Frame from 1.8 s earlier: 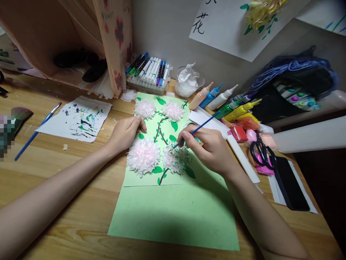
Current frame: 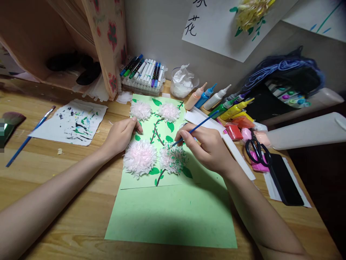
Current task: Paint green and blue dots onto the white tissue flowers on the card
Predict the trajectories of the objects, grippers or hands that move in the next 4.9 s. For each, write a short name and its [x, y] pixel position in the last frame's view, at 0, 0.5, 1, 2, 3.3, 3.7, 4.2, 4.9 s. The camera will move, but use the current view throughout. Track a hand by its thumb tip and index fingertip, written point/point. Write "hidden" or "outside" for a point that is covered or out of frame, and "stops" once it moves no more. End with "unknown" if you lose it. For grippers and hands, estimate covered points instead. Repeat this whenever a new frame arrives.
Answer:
thin blue paintbrush: [196, 128] [190, 130] [191, 131] [213, 111] [189, 130] [208, 116] [209, 118] [187, 132]
right hand: [180, 132]/[176, 145] [177, 135]/[174, 145] [178, 134]/[174, 145] [198, 113]/[198, 129] [177, 131]/[177, 148] [198, 117]/[203, 131] [197, 117]/[199, 132] [179, 131]/[177, 147]

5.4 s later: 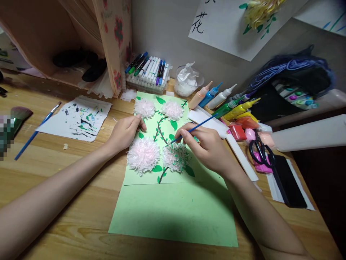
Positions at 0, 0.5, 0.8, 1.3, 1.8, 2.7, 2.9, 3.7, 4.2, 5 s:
thin blue paintbrush: [191, 130] [198, 129] [225, 110] [216, 114] [195, 129] [198, 131] [195, 130] [191, 138] [200, 134] [218, 115]
right hand: [180, 131]/[177, 144] [185, 130]/[181, 143] [210, 113]/[214, 128] [204, 117]/[204, 130] [183, 132]/[180, 145] [185, 132]/[182, 145] [184, 132]/[183, 145] [181, 142]/[178, 151] [186, 139]/[182, 147] [206, 116]/[206, 129]

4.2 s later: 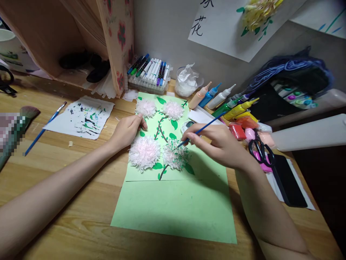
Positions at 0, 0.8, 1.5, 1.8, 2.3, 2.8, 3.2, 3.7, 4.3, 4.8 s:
thin blue paintbrush: [198, 131] [217, 114] [192, 133] [197, 135] [192, 139] [189, 139] [196, 134] [239, 110] [213, 118] [207, 140]
right hand: [185, 137]/[182, 145] [205, 115]/[205, 128] [182, 137]/[182, 149] [185, 140]/[181, 151] [182, 143]/[178, 153] [179, 144]/[176, 154] [187, 137]/[181, 148] [220, 113]/[208, 125] [202, 122]/[204, 132] [188, 146]/[183, 154]

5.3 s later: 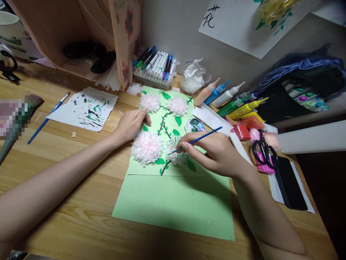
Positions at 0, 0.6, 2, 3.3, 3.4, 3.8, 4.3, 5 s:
thin blue paintbrush: [196, 141] [204, 133] [233, 111] [218, 114] [217, 114] [216, 115] [219, 113] [229, 109]
right hand: [183, 144]/[180, 150] [188, 136]/[183, 145] [214, 114]/[208, 127] [208, 118]/[207, 129] [207, 119]/[206, 129] [208, 118]/[206, 128] [209, 117]/[208, 127] [215, 110]/[212, 123]

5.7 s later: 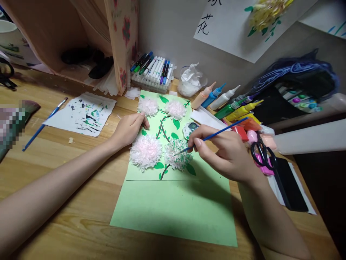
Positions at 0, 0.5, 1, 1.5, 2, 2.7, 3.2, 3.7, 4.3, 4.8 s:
thin blue paintbrush: [211, 136] [197, 142] [200, 141] [207, 136] [205, 135] [204, 137] [200, 136] [216, 135] [238, 111] [216, 117]
right hand: [195, 141]/[192, 150] [186, 145]/[184, 153] [187, 145]/[184, 152] [191, 140]/[189, 149] [189, 139]/[188, 148] [189, 140]/[187, 149] [190, 140]/[188, 146] [193, 139]/[189, 146] [221, 115]/[218, 125] [207, 119]/[207, 128]

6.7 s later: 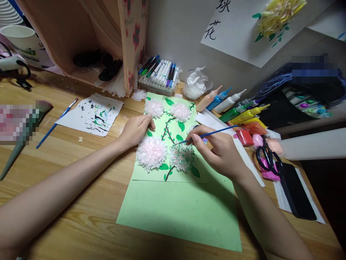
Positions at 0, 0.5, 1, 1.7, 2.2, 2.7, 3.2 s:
thin blue paintbrush: [204, 135] [239, 115] [226, 119] [202, 137] [200, 136] [200, 135] [226, 130]
right hand: [191, 136]/[187, 142] [219, 119]/[215, 129] [215, 120]/[212, 129] [190, 139]/[187, 146] [189, 138]/[184, 144] [188, 137]/[184, 143] [205, 131]/[196, 138]

